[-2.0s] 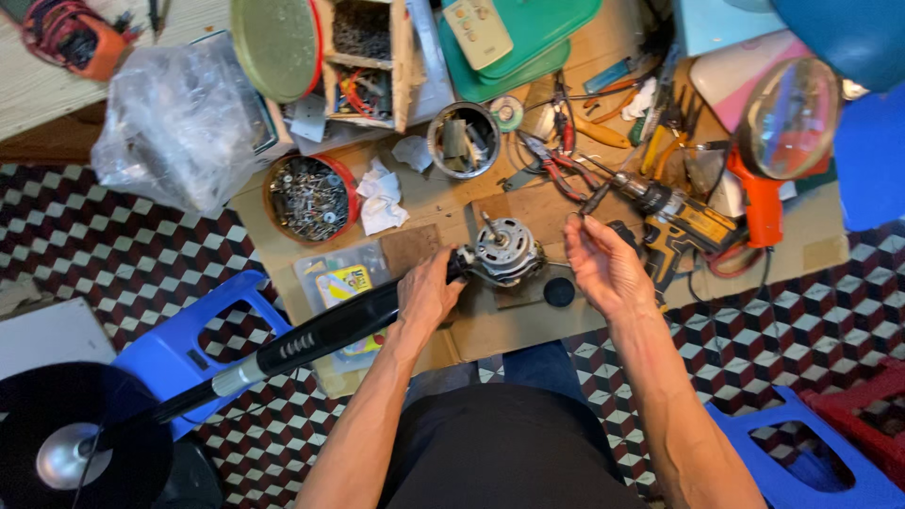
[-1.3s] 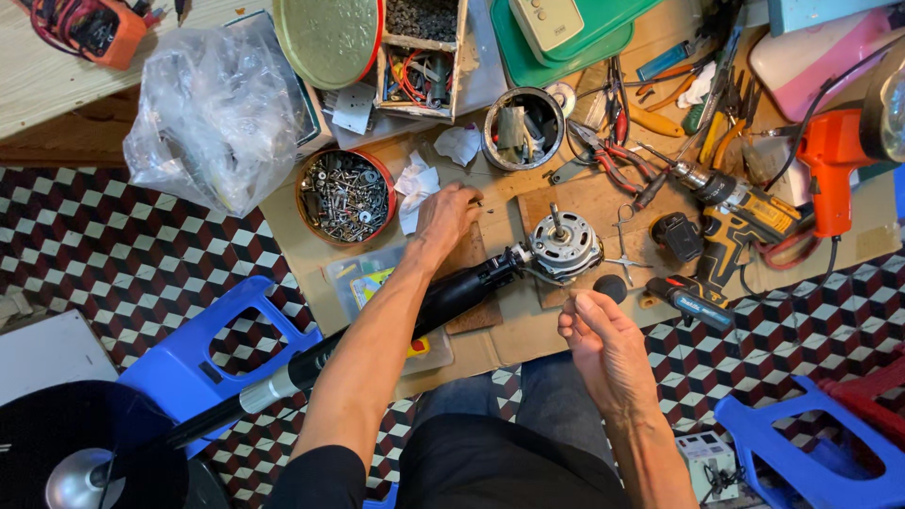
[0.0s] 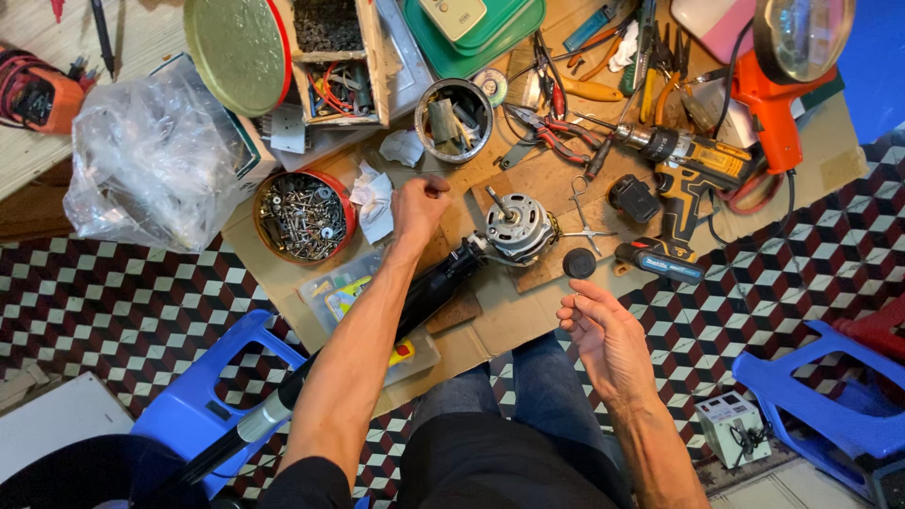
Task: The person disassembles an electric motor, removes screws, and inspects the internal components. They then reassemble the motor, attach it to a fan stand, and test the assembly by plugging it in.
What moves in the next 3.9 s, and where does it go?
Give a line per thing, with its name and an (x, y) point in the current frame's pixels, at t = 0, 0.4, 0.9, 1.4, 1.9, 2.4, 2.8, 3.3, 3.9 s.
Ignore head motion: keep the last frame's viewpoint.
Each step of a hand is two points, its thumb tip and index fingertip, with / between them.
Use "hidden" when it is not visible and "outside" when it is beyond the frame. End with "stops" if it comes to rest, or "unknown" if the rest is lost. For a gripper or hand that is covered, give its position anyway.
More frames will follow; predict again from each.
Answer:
black fan stand with round base: (290, 392) (290, 392) (290, 392) (290, 392) (290, 392) (294, 392) (286, 413) (296, 419) (298, 424)
left hand: (444, 193)/(443, 185) (476, 294)/(474, 275) (498, 304)/(498, 285) (487, 239)/(486, 229) (488, 228)/(478, 218) (484, 277)/(480, 248) (470, 290)/(469, 254) (478, 285)/(468, 244) (482, 292)/(476, 251)
right hand: (585, 302)/(574, 287) (515, 290)/(502, 283) (531, 263)/(521, 267) (574, 223)/(560, 221) (562, 193)/(556, 199) (556, 190)/(550, 181) (582, 233)/(574, 221) (512, 253)/(507, 239) (525, 267)/(521, 248)

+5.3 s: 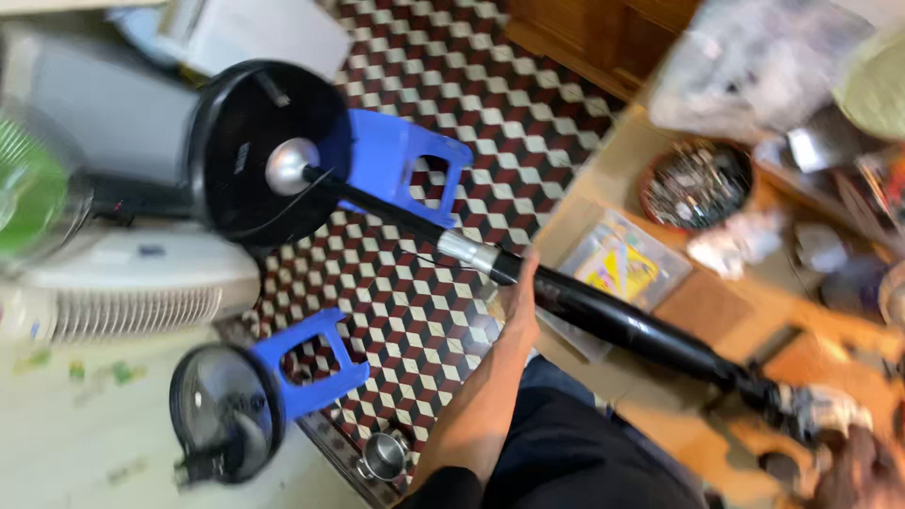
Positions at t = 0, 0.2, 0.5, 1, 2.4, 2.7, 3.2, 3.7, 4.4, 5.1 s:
silver electric fan motor: (823, 414) (839, 423) (854, 432) (866, 440) (859, 443) (860, 442) (864, 444) (854, 441) stops
black fan stand with round base: (509, 269) (525, 269) (586, 285) (627, 313) (668, 324) (673, 326) (683, 321) (653, 320) (630, 321) (630, 326)
left hand: (529, 247)/(515, 259) (550, 276)/(551, 293) (738, 410)/(744, 364) (803, 449)/(871, 400) (816, 457)/(880, 408) (815, 463)/(879, 407) (824, 468)/(883, 408) (804, 454)/(871, 406) stops
right hand: (858, 460)/(870, 442) (874, 457)/(890, 440) (872, 442)/(874, 437) (878, 451)/(898, 443) (897, 476)/(893, 464) (900, 450)/outside (875, 422)/(884, 420) outside (859, 489)/(862, 480) (853, 475)/(868, 483)

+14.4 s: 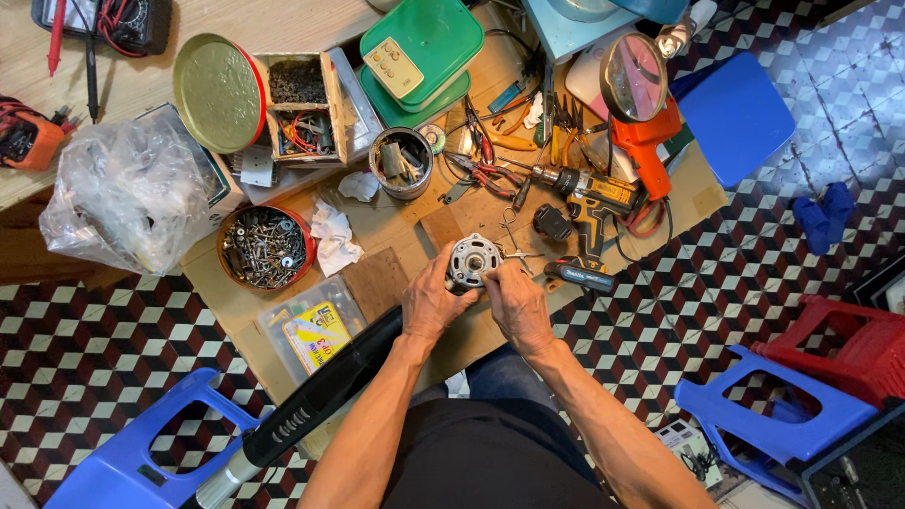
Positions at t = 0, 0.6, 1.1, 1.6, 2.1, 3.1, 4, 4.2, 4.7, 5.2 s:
black fan stand with round base: (263, 444) (273, 413) (264, 426) (261, 436) (260, 440) (302, 409) (267, 439) (267, 432) (269, 418) (268, 421)
right hand: (486, 279)/(493, 275) (479, 221)/(480, 214) (496, 236)/(495, 233) (490, 253)/(488, 242) (489, 253)/(488, 242) (491, 251)/(500, 242) (591, 227)/(607, 223) (584, 225)/(600, 230) (574, 220)/(583, 216) (487, 258)/(492, 241)

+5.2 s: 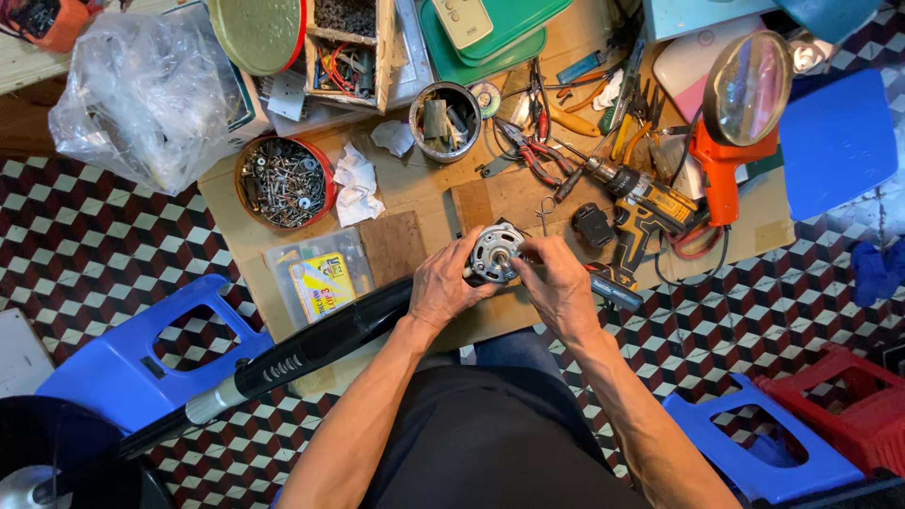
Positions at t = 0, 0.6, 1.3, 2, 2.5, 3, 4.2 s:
right hand: (513, 261)/(523, 243) (520, 256)/(524, 247) (519, 255)/(524, 248) (514, 248)/(526, 243) (520, 257)/(525, 247) (519, 255)/(525, 246) (643, 233)/(655, 239)

